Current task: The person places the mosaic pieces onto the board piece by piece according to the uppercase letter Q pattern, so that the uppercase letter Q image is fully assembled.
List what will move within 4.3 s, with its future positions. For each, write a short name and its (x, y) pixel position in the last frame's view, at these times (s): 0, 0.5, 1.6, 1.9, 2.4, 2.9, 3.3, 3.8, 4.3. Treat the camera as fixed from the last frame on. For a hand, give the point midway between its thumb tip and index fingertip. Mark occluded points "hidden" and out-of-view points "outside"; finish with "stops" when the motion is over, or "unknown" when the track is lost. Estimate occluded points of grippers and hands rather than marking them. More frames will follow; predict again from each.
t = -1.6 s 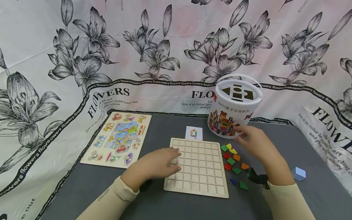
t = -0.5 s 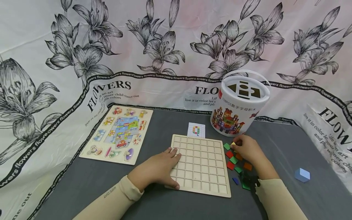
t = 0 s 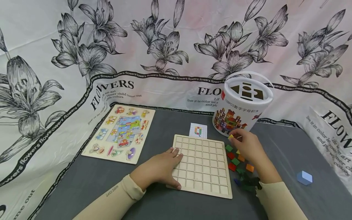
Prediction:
yellow quarter-circle mosaic piece: (231, 137) (192, 144) stops
red square mosaic piece: (231, 156) (231, 156) (231, 156) (232, 156) (233, 154) (206, 145) (199, 146) stops
right hand: (230, 137) (195, 141) (228, 144) (232, 156) (232, 155) (209, 144) (202, 144) (202, 146) (237, 146)

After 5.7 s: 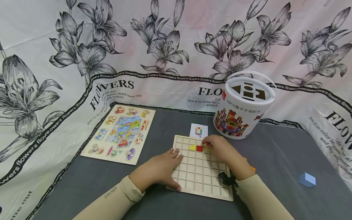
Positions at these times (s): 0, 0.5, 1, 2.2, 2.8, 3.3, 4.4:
green square mosaic piece: hidden hidden hidden (238, 163) (212, 150) (206, 156) (207, 156)
right hand: (207, 145) (206, 147) (208, 145) (239, 163) (216, 149) (209, 153) (221, 147)

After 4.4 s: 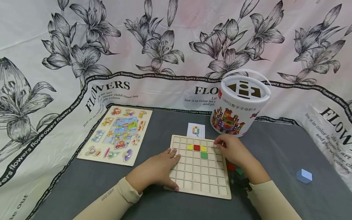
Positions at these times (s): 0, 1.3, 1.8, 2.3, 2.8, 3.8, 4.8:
green square mosaic piece: hidden (218, 145) (204, 160) stops
orange square mosaic piece: (241, 157) (241, 157) (241, 157) (241, 157) (241, 157) (240, 158) (189, 150)
right hand: (218, 145) (221, 144) (208, 159) (208, 161) (217, 149) (242, 157) (193, 149)

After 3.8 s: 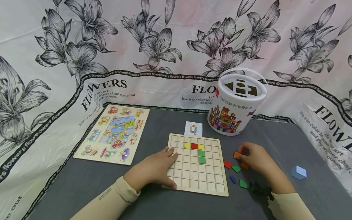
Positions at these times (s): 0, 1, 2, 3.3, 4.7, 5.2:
orange square mosaic piece: (237, 156) (187, 148) stops
orange square mosaic piece: (245, 166) (245, 166) hidden (211, 150) (186, 158) (186, 158)
right hand: (239, 155) (191, 148) (209, 144) (215, 150) (222, 147) (239, 168)

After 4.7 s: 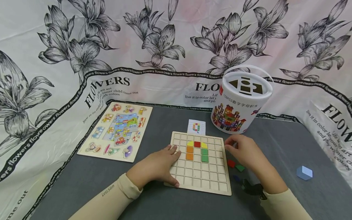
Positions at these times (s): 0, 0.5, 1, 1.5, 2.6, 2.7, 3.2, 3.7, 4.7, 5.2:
green quarter-circle mosaic piece: (240, 167) (240, 167) (240, 167) (202, 159) (189, 163) stops
red square mosaic piece: (231, 163) (231, 163) (231, 163) (231, 163) (231, 163) (231, 163) (231, 163) (232, 163) (197, 163) (197, 165)
right hand: (225, 146) (242, 168) (242, 167) (207, 161) (191, 165) (194, 161) (232, 150) (231, 163) (199, 163) (205, 157)

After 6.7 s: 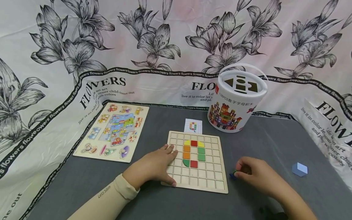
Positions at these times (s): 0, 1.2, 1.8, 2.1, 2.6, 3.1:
green quarter-circle mosaic piece: (235, 174) (201, 164) stops
dark blue semicircle mosaic piece: (233, 177) hidden (233, 176) (232, 178) (212, 170) (201, 174)
right hand: (236, 172) (209, 161) (234, 175) (235, 177) (215, 172) (204, 174)

